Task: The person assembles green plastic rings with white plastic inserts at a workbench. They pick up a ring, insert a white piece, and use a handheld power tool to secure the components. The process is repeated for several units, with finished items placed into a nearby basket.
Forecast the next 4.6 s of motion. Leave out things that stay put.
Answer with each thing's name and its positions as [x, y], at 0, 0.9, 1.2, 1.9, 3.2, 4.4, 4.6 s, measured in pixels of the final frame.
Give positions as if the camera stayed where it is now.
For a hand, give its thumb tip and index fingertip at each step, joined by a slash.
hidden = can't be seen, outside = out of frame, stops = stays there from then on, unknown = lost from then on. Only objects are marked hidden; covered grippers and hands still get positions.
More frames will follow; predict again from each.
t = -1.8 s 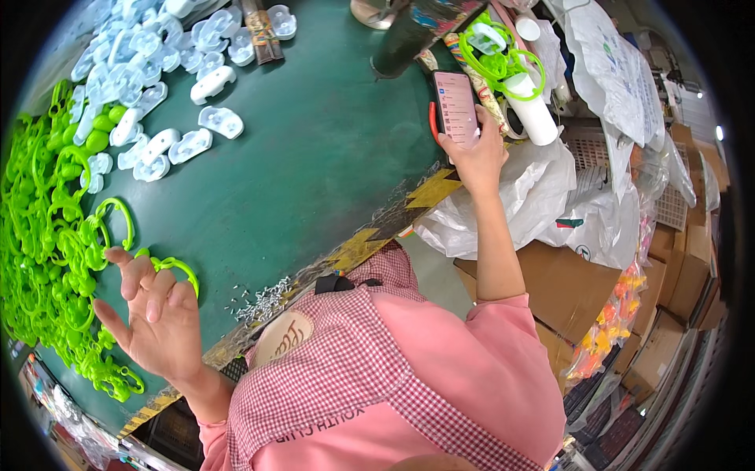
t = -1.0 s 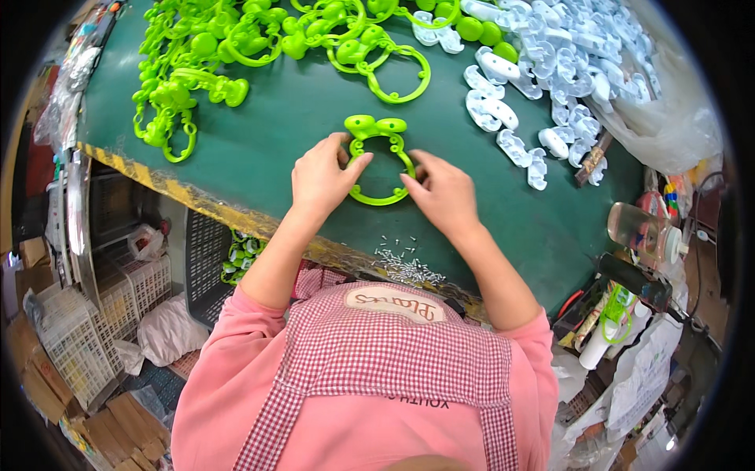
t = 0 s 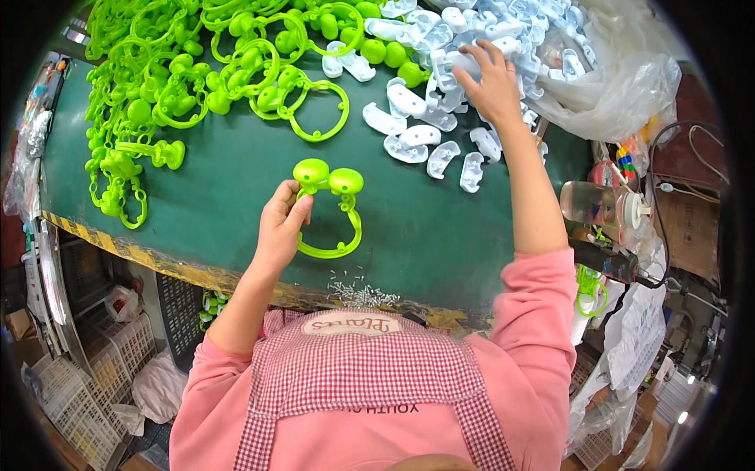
green plastic ring with frog eyes: [328, 208] [351, 230] [345, 239] [352, 261] [350, 255] [368, 257] [372, 262]
white plastic insert, lower shell: hidden [403, 196] [390, 222] [362, 253] [357, 244] [365, 246] [352, 243]
left hand: [310, 195]/[311, 192] [325, 214]/[336, 204] [320, 222]/[331, 214] [342, 241]/[344, 222] [345, 231]/[347, 215] [341, 251]/[352, 230] [360, 249]/[353, 219]
right hand: [458, 70]/[464, 48] [401, 219]/[405, 209] [385, 236]/[390, 211] [385, 271]/[385, 243] [538, 320]/[555, 286] [381, 243]/[377, 226] [378, 244]/[372, 229]

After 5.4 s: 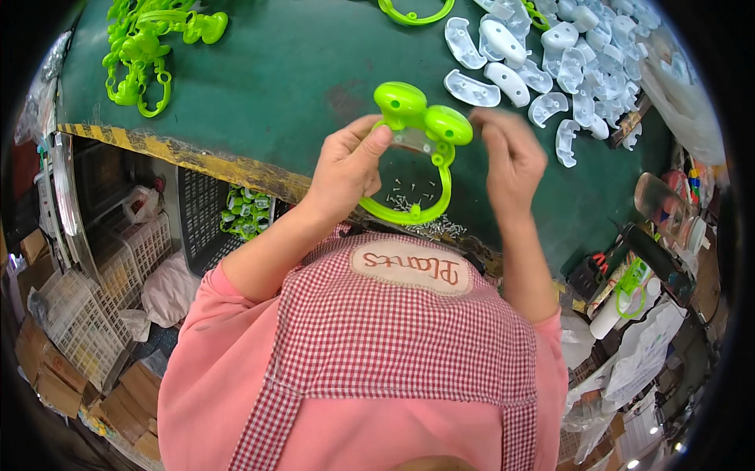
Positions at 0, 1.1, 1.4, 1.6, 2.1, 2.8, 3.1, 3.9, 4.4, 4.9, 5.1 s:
green plastic ring with frog eyes: [409, 153] [417, 150] [393, 144] [307, 102] [283, 97] stops
green plastic ring with frog eyes: [415, 8] [415, 8] [415, 8] [415, 8] [411, 66] [469, 137] [489, 150] [487, 155] [479, 163] [451, 154] [436, 146]
white plastic cover with two holes: [507, 84] [424, 147] [392, 139] [306, 87] [282, 78] stops
white plastic insert, lower shell: hidden hidden hidden hidden hidden [577, 108] [584, 132] [480, 133] [483, 156] [454, 140] [439, 132]
white plastic cover with two holes: hidden hidden hidden hidden hidden hidden hidden [541, 113] [541, 113] [514, 117] [502, 141]
left hand: [389, 127]/[403, 120] [420, 146]/[409, 114] [386, 137]/[381, 109] [297, 84]/[288, 80] [395, 77]/[399, 59] [457, 101]/[470, 113] [475, 112]/[492, 119] [480, 142]/[475, 111] [469, 135]/[472, 123] [447, 129]/[443, 117] [428, 120]/[428, 112]
right hand: [470, 133]/[478, 112] [435, 163]/[450, 136] [408, 135]/[431, 83] [425, 41]/[423, 17] [428, 145]/[423, 129] [575, 112]/[593, 99] [574, 130]/[592, 127] [500, 167]/[502, 140] [498, 179]/[502, 151] [517, 139]/[531, 118] [502, 164]/[511, 138]

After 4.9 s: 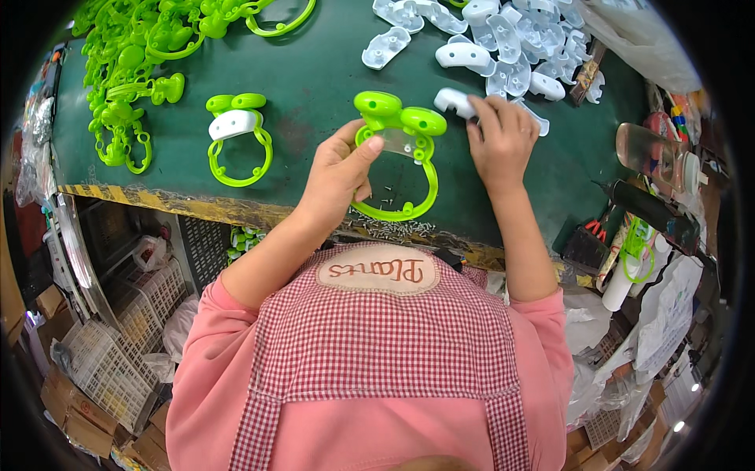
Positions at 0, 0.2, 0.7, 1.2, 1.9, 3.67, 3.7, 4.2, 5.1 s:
green plastic ring with frog eyes: [394, 157] [378, 153] [371, 156] [376, 160] [409, 165] [363, 148] [363, 146] [367, 136] [396, 150]
white plastic insert, lower shell: [395, 142] [379, 139] [369, 142] [377, 147] hidden hidden hidden hidden hidden
white plastic cover with two holes: [455, 102] [447, 130] [432, 164] [431, 172] [409, 164] [366, 128] [366, 128] [369, 117] [403, 134]
black electric screwdriver: [657, 217] [657, 217] [657, 217] [657, 217] [657, 217] [657, 217] [657, 217] [657, 217] [619, 193]
left hand: [380, 134]/[384, 123] [362, 131]/[368, 122] [352, 136]/[359, 123] [355, 135]/[365, 127] [408, 159]/[398, 134] [339, 111]/[329, 94] [338, 111]/[329, 93] [340, 99]/[332, 85] [359, 220]/[369, 210]
right hand: [470, 124]/[475, 99] [459, 153]/[458, 125] [450, 191]/[441, 167] [452, 177]/[432, 162] [425, 167]/[423, 149] [612, 196]/[633, 192] [610, 196]/[632, 194] [609, 257]/[621, 251] [546, 185]/[586, 143]

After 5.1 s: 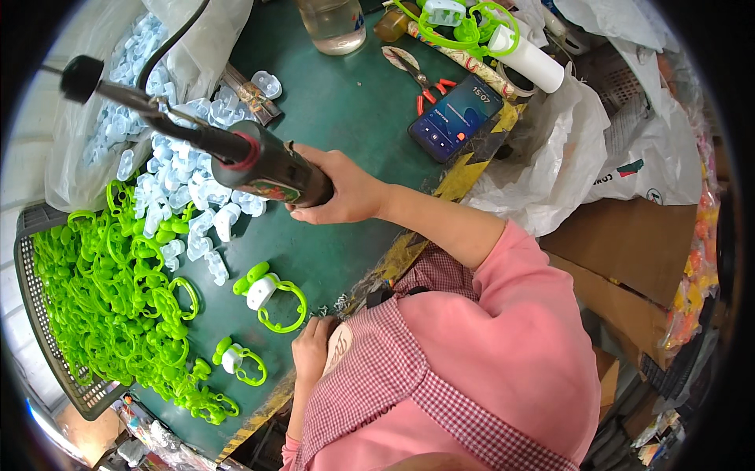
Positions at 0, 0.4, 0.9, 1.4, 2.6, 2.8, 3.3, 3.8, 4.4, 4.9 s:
green plastic ring with frog eyes: [272, 299] [272, 299] [272, 299] [272, 299] [272, 299] [272, 299] [272, 299] [286, 286] stops
white plastic cover with two holes: [261, 292] [261, 292] [261, 292] [261, 292] [261, 292] [261, 292] [261, 292] [273, 280] [278, 272] [278, 272]
black electric screwdriver: [271, 168] [256, 233] [195, 401] [195, 383] [211, 365] [206, 369] [197, 345] [195, 383] [226, 379] [216, 376]
left hand: [334, 330]/[331, 320] [330, 321]/[327, 320] [317, 316]/[301, 310] [298, 306]/[280, 302] [273, 301]/[256, 300] [307, 310]/[293, 311] [290, 303]/[271, 299] [282, 283]/[260, 278] [295, 319]/[275, 317] [320, 318]/[307, 322]
right hand: [296, 220]/[271, 158] [299, 277]/[268, 237] [251, 367]/[210, 293] [237, 371]/[184, 292] [257, 341]/[227, 288] [236, 356]/[196, 293] [207, 358]/[167, 278] [241, 349]/[199, 315] [276, 364]/[231, 302] [248, 383]/[191, 322]

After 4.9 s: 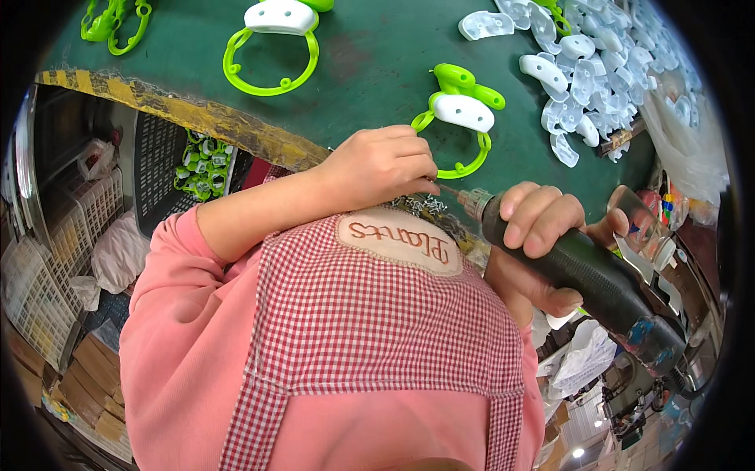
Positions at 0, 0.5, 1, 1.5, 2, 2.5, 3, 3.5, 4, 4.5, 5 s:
green plastic ring with frog eyes: [455, 125] [455, 125] [457, 128] [455, 126] [455, 126] [455, 126] [453, 126] [461, 128] [491, 136] stops
white plastic cover with two holes: [462, 112] [462, 112] [482, 121] [482, 113] [482, 113] [482, 113] [468, 114] [476, 118] [493, 128] stops
black electric screwdriver: [586, 279] [623, 251] [626, 178] [640, 218] [638, 226] [642, 219] [628, 167] [631, 140] [541, 224] [561, 263] [585, 241]
left hand: [428, 190]/[425, 176] [469, 146]/[470, 129] [475, 129]/[472, 116] [470, 125]/[473, 110] [466, 130]/[469, 113] [464, 127]/[465, 107] [454, 123]/[453, 97] [459, 128]/[465, 99] [391, 162]/[398, 148] [405, 173]/[410, 161] [296, 40]/outside
right hand: [570, 342]/[631, 210] [613, 292]/[651, 169] [579, 136]/[608, 92] [633, 282]/[673, 141] [627, 303]/[677, 138] [634, 297]/[685, 135] [569, 157]/[600, 52] [602, 129]/[608, 40] [498, 245]/[531, 128] [528, 312]/[580, 149] [558, 297]/[600, 130]

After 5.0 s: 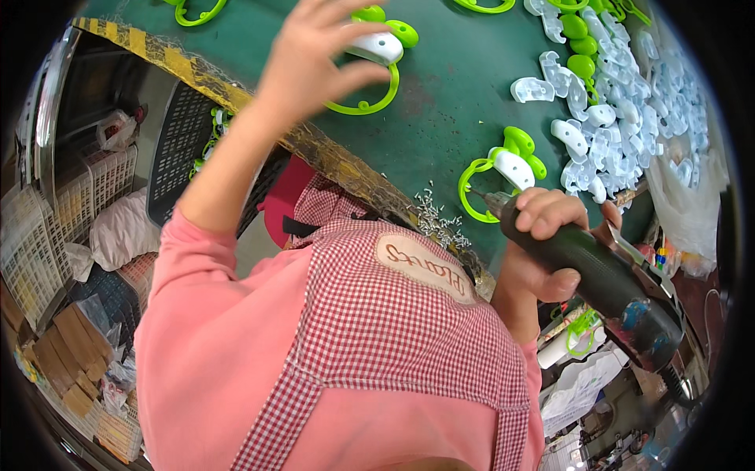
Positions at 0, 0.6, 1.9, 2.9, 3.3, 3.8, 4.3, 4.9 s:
green plastic ring with frog eyes: [367, 64] [460, 158] stops
white plastic cover with two holes: [377, 47] [474, 149] [473, 145] [473, 145] [473, 145] [473, 145] [490, 151] hidden
black electric screwdriver: [596, 274] [602, 265] [593, 272] [556, 269] [584, 299] [607, 289] [626, 230] [637, 241]
left hand: [377, 68]/[384, 29] [461, 159]/[475, 134] [448, 191]/[456, 179] [459, 156]/[475, 134] [452, 228]/[459, 215] [474, 207]/[468, 191] [488, 155]/[481, 141] [487, 160]/[490, 147]
right hand: [575, 313]/[613, 194] [567, 284]/[616, 171] [568, 325]/[619, 181] [518, 273]/[550, 189] [565, 340]/[609, 228] [594, 333]/[643, 226] [575, 195]/[589, 129] [624, 280]/[665, 157]

